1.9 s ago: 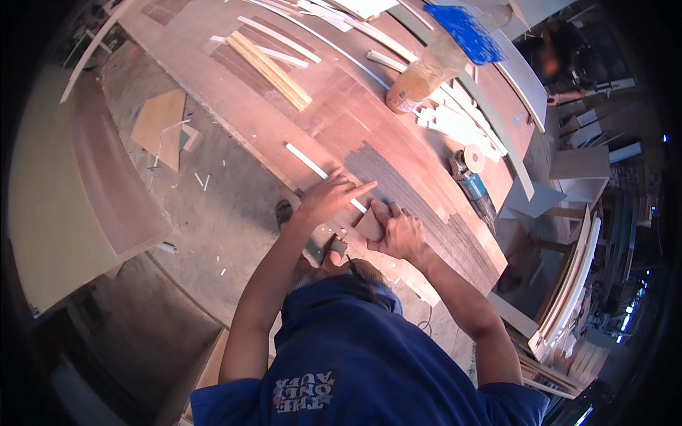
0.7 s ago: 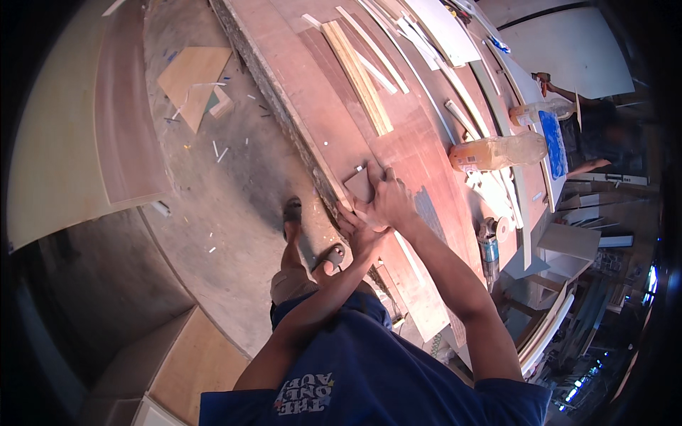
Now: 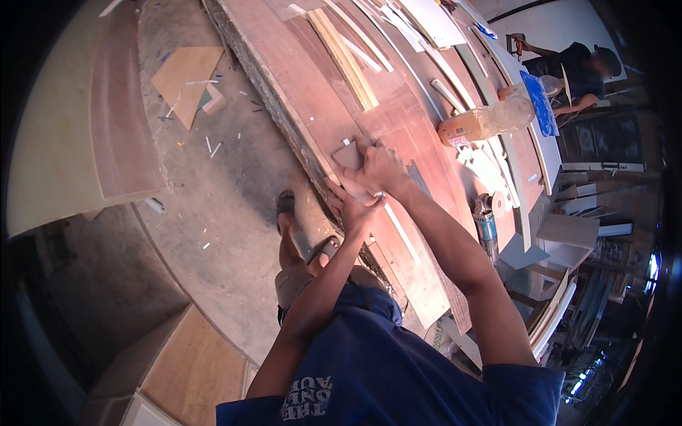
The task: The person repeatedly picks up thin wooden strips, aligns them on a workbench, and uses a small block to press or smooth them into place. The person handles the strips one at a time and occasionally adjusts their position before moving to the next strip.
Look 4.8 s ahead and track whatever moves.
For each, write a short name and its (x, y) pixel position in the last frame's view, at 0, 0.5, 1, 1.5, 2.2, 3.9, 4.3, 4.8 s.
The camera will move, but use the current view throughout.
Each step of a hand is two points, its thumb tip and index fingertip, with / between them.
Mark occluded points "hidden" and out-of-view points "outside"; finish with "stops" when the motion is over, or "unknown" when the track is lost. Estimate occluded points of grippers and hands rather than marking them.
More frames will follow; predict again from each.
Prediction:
small square wooden block: (350, 157) (347, 151) (385, 213) (432, 284) (443, 290) stops
thin white-faced wooden strip: (386, 207) (384, 206) (373, 193) (363, 196) (369, 140) (359, 34) stops
bundle of plywood strips: (344, 59) (344, 59) (344, 59) (344, 59) (344, 59) (266, 66) (316, 72) (331, 62)
thin plywood strip: hidden hidden hidden hidden hidden (420, 131) (393, 131) (398, 203)
left hand: (385, 200)/(323, 182) (381, 199)/(322, 181) (360, 177)/(312, 168) (359, 174)/(305, 168) (312, 176)/(284, 168) (280, 82)/(279, 81) (325, 68)/(301, 65) (333, 65)/(306, 48)
right hand: (338, 166)/(359, 136) (339, 165)/(359, 140) (378, 229)/(393, 194) (421, 300)/(434, 266) (392, 199)/(395, 187) (412, 183)/(409, 186) (411, 203)/(403, 204) (396, 266)/(402, 260)

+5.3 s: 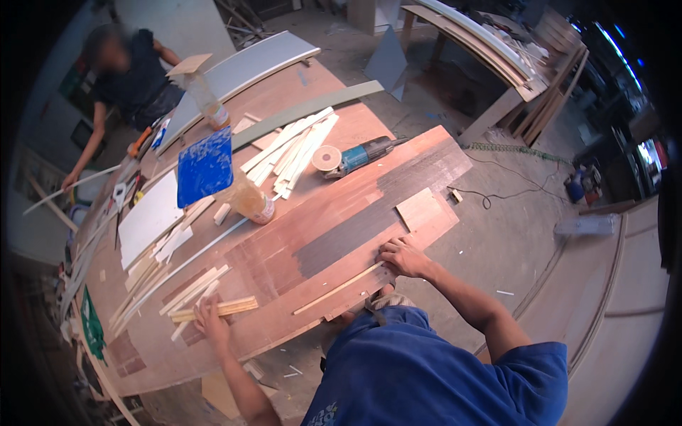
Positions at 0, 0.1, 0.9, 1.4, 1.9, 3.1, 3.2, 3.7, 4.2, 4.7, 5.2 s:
bundle of plywood strips: (215, 310) (214, 309) (232, 308) stops
thin plywood strip: (341, 286) (338, 287) (333, 286) (334, 299) (331, 302) (345, 287) stops
white and dark edge-banding strip: hidden hidden hidden hidden hidden hidden hidden (373, 185) (375, 183) (396, 150) (390, 191)
left hand: (219, 318)/(210, 300) (217, 319)/(215, 300) (241, 310)/(215, 293) (318, 310)/(286, 305) (337, 314)/(303, 316) (393, 256)/(369, 246) (393, 255)/(369, 245) (401, 212)/(382, 198) (389, 205)/(369, 190) (388, 204)/(368, 191) (394, 201)/(372, 190)
right hand: (386, 267)/(379, 261) (381, 267)/(375, 260) (431, 186)/(431, 179) (441, 149)/(445, 145) (439, 152)/(444, 146) (381, 182)/(374, 177) (381, 183)/(374, 178) (379, 181)/(378, 183) (375, 186)/(371, 182) (389, 147)/(389, 144) (533, 60)/(524, 55)

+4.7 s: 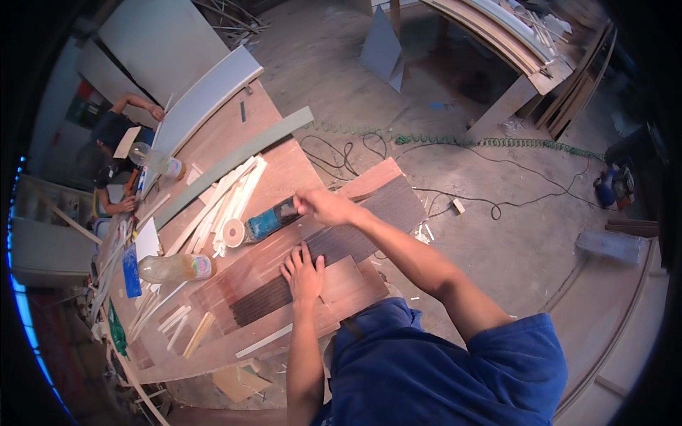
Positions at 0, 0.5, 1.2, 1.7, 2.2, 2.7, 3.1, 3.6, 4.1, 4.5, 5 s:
white and dark edge-banding strip: (311, 211) (296, 266) (279, 336) (265, 356) (323, 308) (286, 326) (251, 351) (232, 352) (225, 346) (240, 355) (261, 340)
left hand: (321, 259)/(301, 244) (313, 267)/(292, 253) (255, 359)/(261, 350) (268, 363)/(261, 347) (251, 350)/(246, 343) (242, 350)/(237, 342) (228, 364)/(237, 352) (203, 365)/(208, 363) (202, 365)/(207, 364) (225, 358)/(233, 358) (247, 355)/(239, 349)
right hand: (301, 210)/(302, 206) (517, 50)/(497, 42) (329, 259)/(319, 259) (269, 364)/(267, 353) (317, 315)/(309, 309) (275, 328)/(280, 328) (249, 355)/(232, 335) (274, 343)/(250, 319) (268, 336)/(245, 314) (237, 361)/(222, 348) (252, 347)/(249, 341)

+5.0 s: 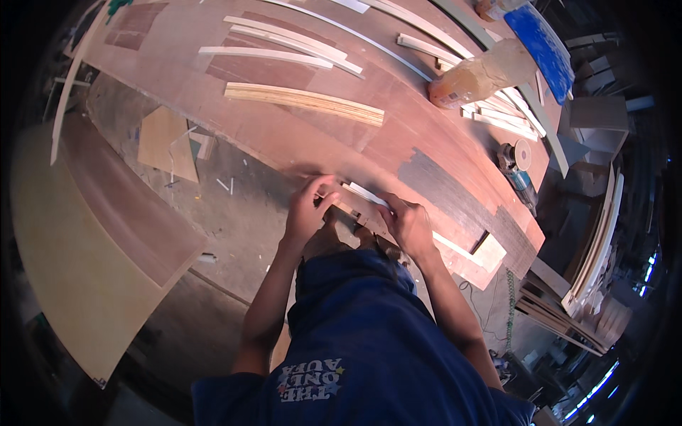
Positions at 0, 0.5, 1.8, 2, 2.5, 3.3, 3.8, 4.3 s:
thin plywood strip: (389, 207) (385, 204) (413, 227) (426, 233) (426, 228) (378, 202) (369, 196) (367, 197)
white and dark edge-banding strip: (407, 218) (405, 215) (406, 237) (405, 226) (429, 251) (409, 221) stops
left hand: (336, 193)/(330, 174) (343, 191)/(342, 182) (409, 243)/(426, 236) (409, 235)/(424, 228) (422, 256)/(435, 246) (340, 196)/(337, 182) (344, 192)/(343, 184) (342, 190)/(342, 183)
right hand: (380, 208)/(382, 196) (376, 205)/(375, 193) (446, 261)/(441, 257) (438, 252)/(433, 249) (457, 255)/(453, 251) (369, 201)/(372, 193) (365, 198)/(366, 192) (364, 198)/(366, 191)

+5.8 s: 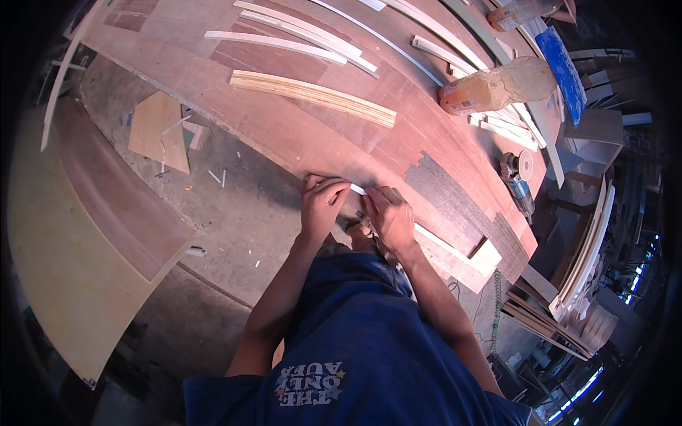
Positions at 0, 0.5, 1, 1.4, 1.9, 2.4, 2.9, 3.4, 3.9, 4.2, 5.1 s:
thin plywood strip: (371, 196) (382, 195) (374, 196) (379, 201) (380, 205) (382, 205) (394, 213) stops
left hand: (346, 189)/(347, 182) (363, 187)/(364, 178) (351, 187)/(357, 180) (346, 190)/(352, 181) (346, 190)/(350, 182) (343, 186)/(349, 178) (348, 194)/(358, 169) (371, 201)/(380, 195) (372, 204)/(380, 197) (378, 211)/(387, 200) (386, 214)/(395, 204)
right hand: (367, 200)/(369, 191) (377, 190)/(377, 183) (374, 198)/(374, 188) (375, 206)/(378, 197) (374, 207)/(376, 199) (377, 210)/(377, 198) (386, 215)/(387, 205) (390, 217)/(390, 204) (391, 217)/(392, 206) (392, 219)/(392, 205) (400, 229)/(400, 218)

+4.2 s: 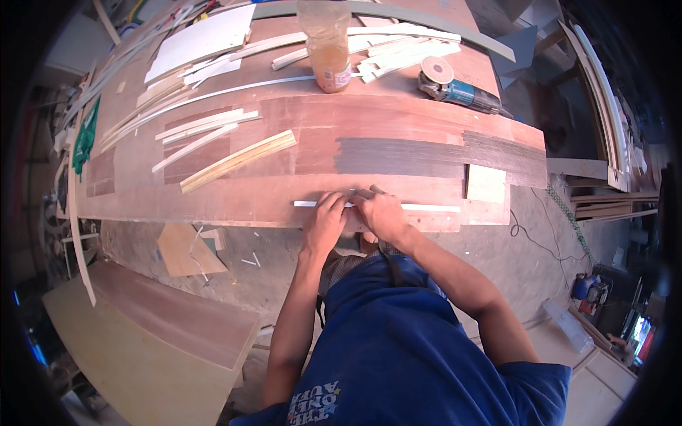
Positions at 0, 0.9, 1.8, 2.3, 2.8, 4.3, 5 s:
small square wooden block: (486, 183) (486, 183) (486, 183) (486, 183) (486, 183) (479, 187) (424, 206)
thin plywood strip: (360, 206) (362, 207) (375, 206) (374, 208) (376, 208) (375, 201) (359, 198)
white and dark edge-banding strip: (377, 207) (375, 207) (376, 205) (375, 208) (377, 208) (375, 200) (358, 197)
left hand: (345, 212)/(346, 198) (350, 210)/(351, 198) (375, 211)/(378, 202) (403, 213)/(407, 199) (406, 211)/(409, 202) (386, 209)/(347, 197) (362, 191)/(331, 215)
right hand: (362, 211)/(353, 200) (376, 214)/(370, 205) (407, 213)/(403, 204) (425, 213)/(421, 204) (440, 211)/(436, 204) (481, 205)/(472, 163) (440, 222)/(417, 178)

